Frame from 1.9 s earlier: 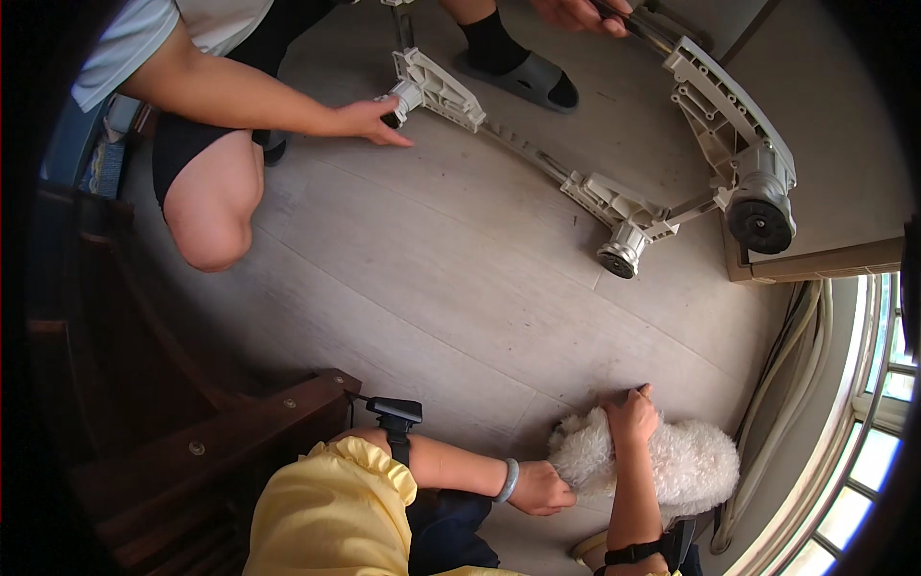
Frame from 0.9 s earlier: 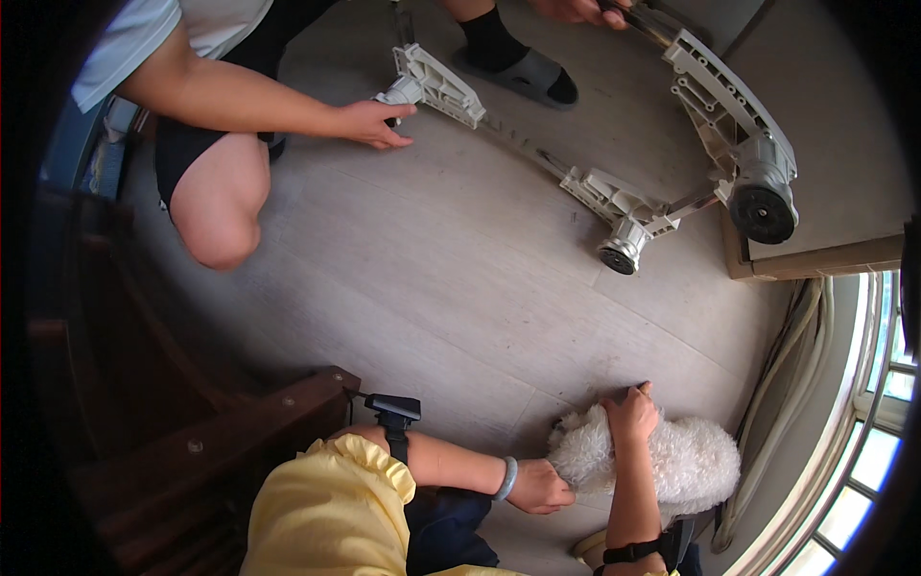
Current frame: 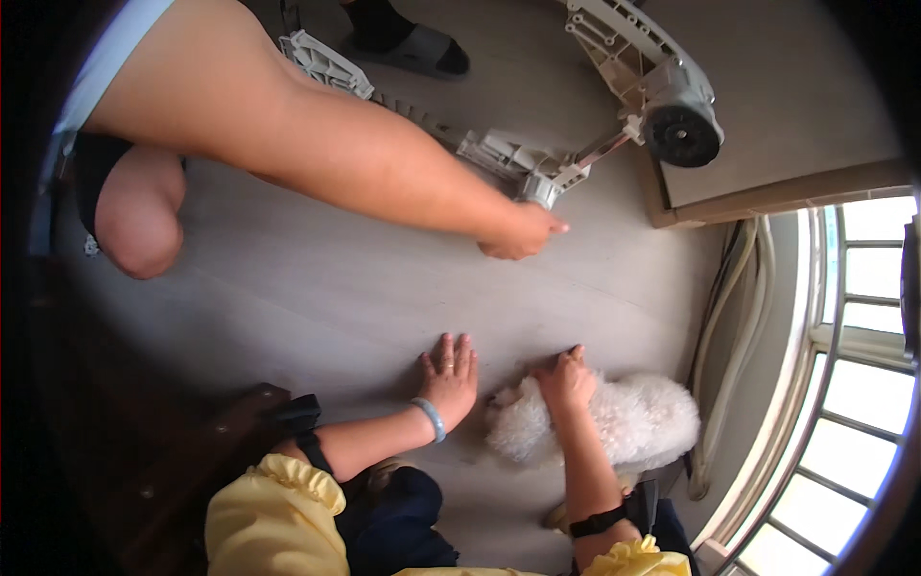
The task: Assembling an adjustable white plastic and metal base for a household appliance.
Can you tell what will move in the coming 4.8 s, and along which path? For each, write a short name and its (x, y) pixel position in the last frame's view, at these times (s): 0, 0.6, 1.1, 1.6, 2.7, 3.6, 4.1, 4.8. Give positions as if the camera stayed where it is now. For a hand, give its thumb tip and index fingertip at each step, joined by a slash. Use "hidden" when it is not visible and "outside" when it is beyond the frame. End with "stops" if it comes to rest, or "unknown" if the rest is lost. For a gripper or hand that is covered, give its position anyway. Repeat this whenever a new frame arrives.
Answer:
left hand: (461, 383)/(466, 353) (463, 386)/(468, 355) (464, 386)/(469, 356) (465, 384)/(469, 354) (471, 383)/(477, 353) (448, 442)/(454, 417) stops

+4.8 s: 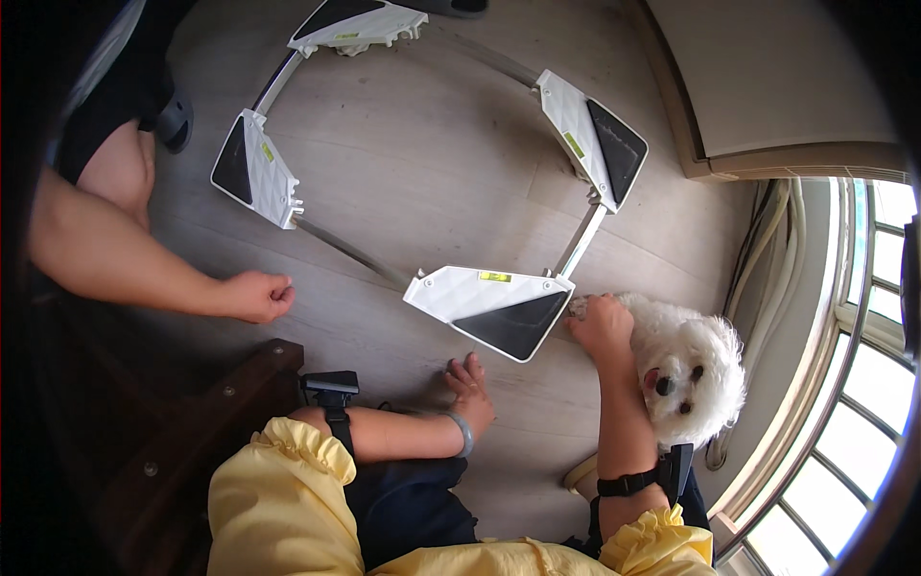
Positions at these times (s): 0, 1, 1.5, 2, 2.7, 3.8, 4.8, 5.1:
left hand: (471, 394)/(477, 368) (470, 392)/(476, 365) (473, 391)/(478, 366) (474, 390)/(477, 365) (477, 392)/(477, 366) (484, 395)/(482, 370) (354, 202)/(363, 216) (354, 210)/(358, 218)
right hand: (570, 321)/(590, 312) (568, 322)/(589, 310) (569, 321)/(592, 307) (572, 321)/(591, 309) (575, 319)/(591, 311) (580, 307)/(595, 294) (585, 216)/(586, 226) (630, 298)/(648, 305)

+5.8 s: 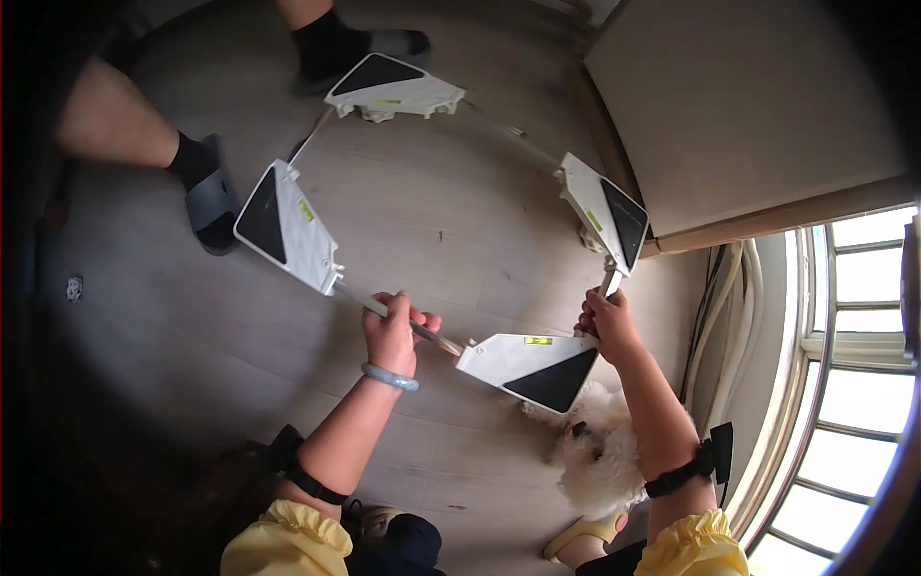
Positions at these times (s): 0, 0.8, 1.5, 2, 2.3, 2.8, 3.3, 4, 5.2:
white adjustable appliance base: (446, 228) (432, 261) (413, 281) (439, 267) (444, 329) (444, 329) (444, 329) (390, 266) (389, 254)
small fluffy white dog: (599, 439) (599, 439) (599, 439) (599, 439) (600, 417) (508, 494) hidden hidden hidden
left hand: (403, 293)/(399, 299) (400, 286)/(396, 288) (410, 296)/(400, 293) (335, 340)/(312, 257) (319, 330)/(299, 245) unknown
right hand: (588, 292)/(591, 295) (570, 333)/(573, 340) (554, 355)/(556, 359) (539, 356)/(543, 361) (585, 391)/(618, 384) (500, 511)/(514, 497) (522, 467)/(537, 466) (493, 352)/(494, 352) outside

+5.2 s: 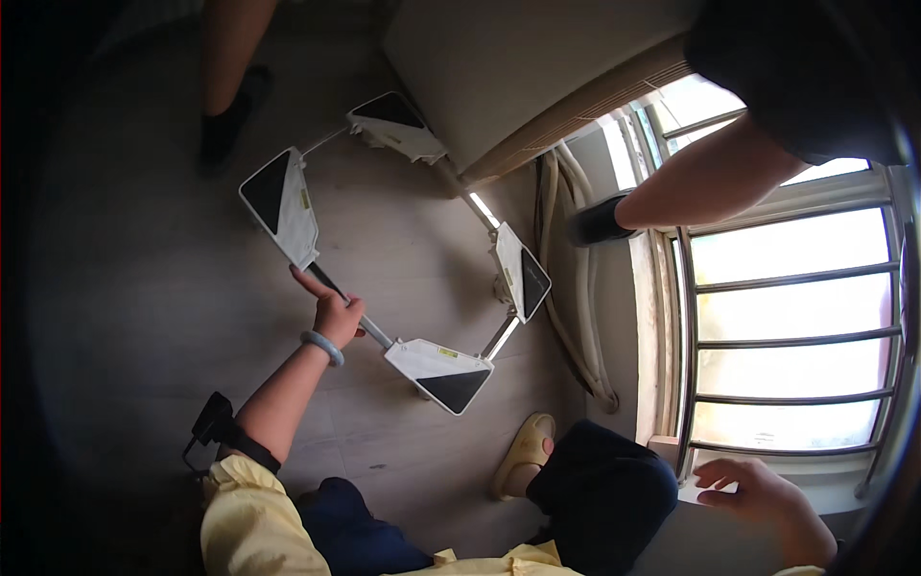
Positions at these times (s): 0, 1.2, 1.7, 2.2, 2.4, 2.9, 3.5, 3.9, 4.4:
white adjustable appliance base: (403, 248) (386, 242) (391, 240) (408, 234) (409, 229) (418, 230) (427, 230) (433, 240) (437, 253)
left hand: (354, 302)/(293, 283) (360, 309)/(346, 298) (347, 311)/(284, 277) (304, 312)/(257, 271) (310, 276)/(267, 240) (312, 273)/(269, 239) (311, 273)/(267, 238) (307, 271)/(266, 237) (304, 267)/(269, 234)
right hand: (702, 499)/(700, 482) outside (495, 335)/(494, 345) (518, 331)/(499, 332) (513, 350)/(496, 343) (502, 362)/(504, 348) (502, 363)/(502, 348) (499, 358)/(502, 345) (500, 355)/(499, 340)

